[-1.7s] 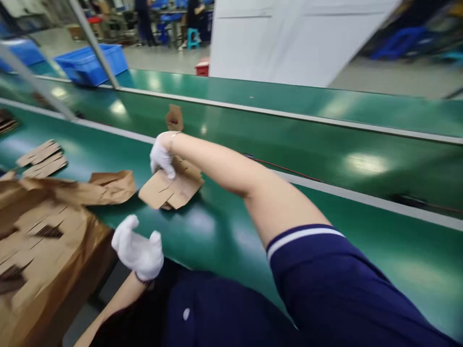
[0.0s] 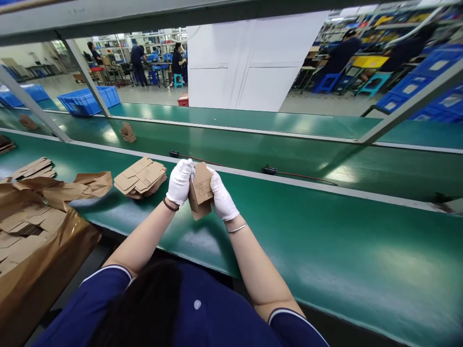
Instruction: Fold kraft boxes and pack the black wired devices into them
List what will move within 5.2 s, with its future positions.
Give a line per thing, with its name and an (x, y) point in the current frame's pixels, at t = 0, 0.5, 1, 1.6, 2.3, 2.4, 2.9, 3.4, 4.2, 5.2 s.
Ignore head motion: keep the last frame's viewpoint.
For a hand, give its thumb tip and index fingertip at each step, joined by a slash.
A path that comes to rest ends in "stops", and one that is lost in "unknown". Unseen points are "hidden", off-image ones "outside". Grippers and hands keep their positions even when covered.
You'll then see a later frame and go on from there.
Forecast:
small kraft box: (202, 190) (218, 172) (199, 175) (199, 174) (189, 171) (189, 171) (189, 171) (189, 171) (189, 171) (185, 174)
black wired device: (269, 170) (269, 170) (269, 170) (269, 170) (211, 157) (204, 161) (200, 163) (207, 169) (204, 175) hidden
left hand: (190, 160)/(189, 172) (213, 164)/(214, 167) (197, 170)/(201, 176) (200, 189)/(185, 165) (213, 175)/(205, 166) (215, 169)/(208, 165) (208, 171)/(206, 170) (212, 185)/(211, 164) (211, 196)/(216, 174) (192, 188)/(187, 170)
right hand: (213, 179)/(202, 170) (223, 170)/(218, 172) (209, 172)/(203, 175) (193, 192)/(195, 193) (211, 166)/(217, 163) (212, 173)/(215, 169) (214, 183)/(213, 178) (212, 170)/(212, 174) (210, 177)/(210, 183) unknown

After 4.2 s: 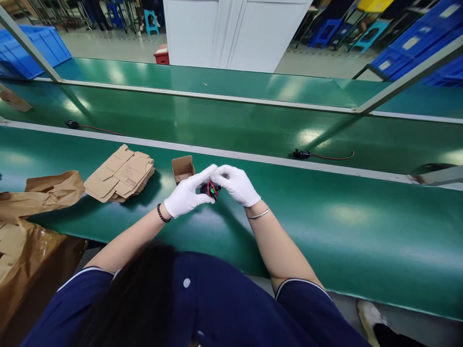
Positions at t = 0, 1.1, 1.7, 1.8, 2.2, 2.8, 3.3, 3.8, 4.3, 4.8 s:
small kraft box: (183, 170) (176, 168) (179, 167) (184, 158) (192, 120) (124, 107) stops
black wired device: (211, 189) hidden hidden hidden hidden (127, 114) stops
small kraft box: hidden hidden hidden hidden (128, 171) (172, 167) (183, 177) (186, 167) (189, 169) (201, 159)
left hand: (214, 199)/(217, 169) (186, 181)/(177, 159) (179, 181)/(171, 157) (167, 173)/(163, 151) (131, 153)/(115, 144) (161, 146)/(158, 139) (157, 147)/(164, 160) (180, 156)/(182, 159) (197, 173)/(187, 155) (191, 174)/(176, 149)

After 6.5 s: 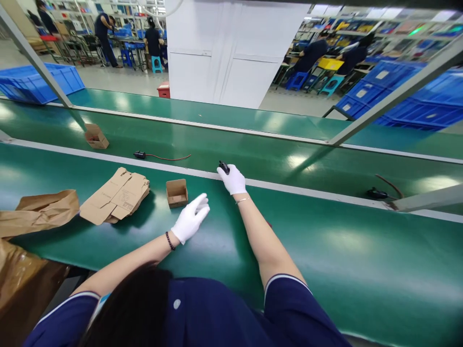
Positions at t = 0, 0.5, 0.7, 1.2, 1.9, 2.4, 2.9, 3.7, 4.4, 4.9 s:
small kraft box: (176, 193) (176, 193) (176, 193) (176, 193) (176, 193) (174, 192) (172, 186) (173, 188) (196, 149) (130, 144)
black wired device: (224, 168) (181, 189) (194, 202) (185, 193) (190, 201) (172, 191) hidden hidden hidden (130, 147)
small kraft box: hidden hidden hidden hidden hidden hidden hidden hidden (124, 190) (162, 188)
left hand: (208, 208)/(206, 194) (198, 193)/(197, 182) (206, 206)/(210, 190) (199, 197)/(196, 182) (203, 205)/(200, 187) (180, 206)/(160, 178) (176, 204)/(171, 186) (173, 202)/(171, 183) (130, 172)/(116, 164) (147, 167)/(151, 157)
right hand: (218, 169)/(223, 169) (214, 199)/(213, 199) (211, 187)/(214, 186) (209, 203)/(206, 201) (204, 197)/(198, 195) (177, 191)/(177, 188) unknown

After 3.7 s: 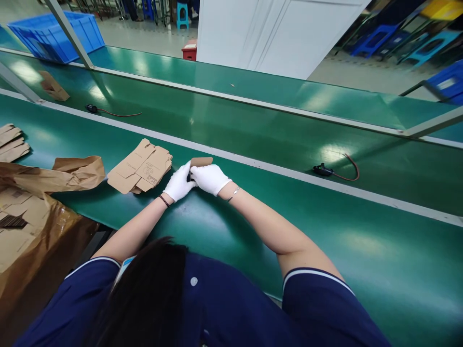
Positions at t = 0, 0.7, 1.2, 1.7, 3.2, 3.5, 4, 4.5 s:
small kraft box: (198, 168) (227, 125) (158, 112) stops
small kraft box: hidden (147, 164) (190, 167) (197, 174) (207, 164) (198, 173) (199, 169) (199, 169)
black wired device: (323, 171) (323, 171) (323, 171) (323, 171) (323, 171) (227, 143) (228, 145) (228, 173)
left hand: (195, 182)/(194, 162) (154, 146)/(139, 135) (177, 141)/(180, 130) (180, 143)/(184, 157) (205, 176)/(189, 148) (197, 186)/(183, 159) (227, 177)/(216, 158) (231, 176)/(231, 163)
right hand: (192, 178)/(194, 177) (220, 137)/(220, 131) (197, 150)/(198, 146) (213, 159)/(203, 151) (197, 177)/(201, 177) (223, 141)/(223, 143) (219, 152)/(230, 147) (248, 171)/(242, 169)

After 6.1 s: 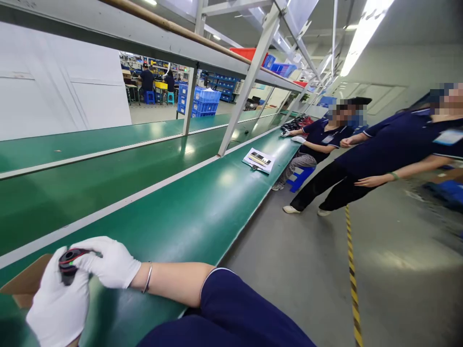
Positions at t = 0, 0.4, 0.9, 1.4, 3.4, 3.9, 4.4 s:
small kraft box: (26, 284) (26, 284) (37, 288) (43, 281) outside stops
black wired device: (70, 263) (64, 267) (9, 296) (19, 311) (62, 205) stops
small kraft box: hidden hidden hidden hidden outside (10, 309) (16, 293)
left hand: (87, 262)/(62, 245) (83, 265)/(70, 246) (62, 296)/outside (65, 291)/(42, 283) unknown
right hand: (66, 266)/(62, 253) (77, 257)/(73, 250) (40, 276)/(31, 273) (60, 290)/(61, 290) outside outside outside/(1, 291)

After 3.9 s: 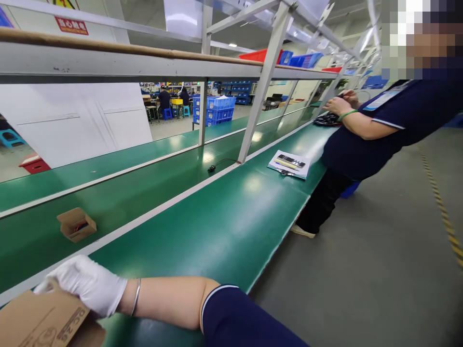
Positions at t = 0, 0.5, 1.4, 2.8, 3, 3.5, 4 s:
small kraft box: (47, 320) (53, 304) (35, 294) (111, 275) stops
right hand: (22, 299)/(34, 306) (33, 314)/(43, 300) (93, 244)/(84, 244) (94, 321)/(111, 299) (89, 327)/(112, 295) (93, 316)/(109, 291) (99, 306)/(100, 289)

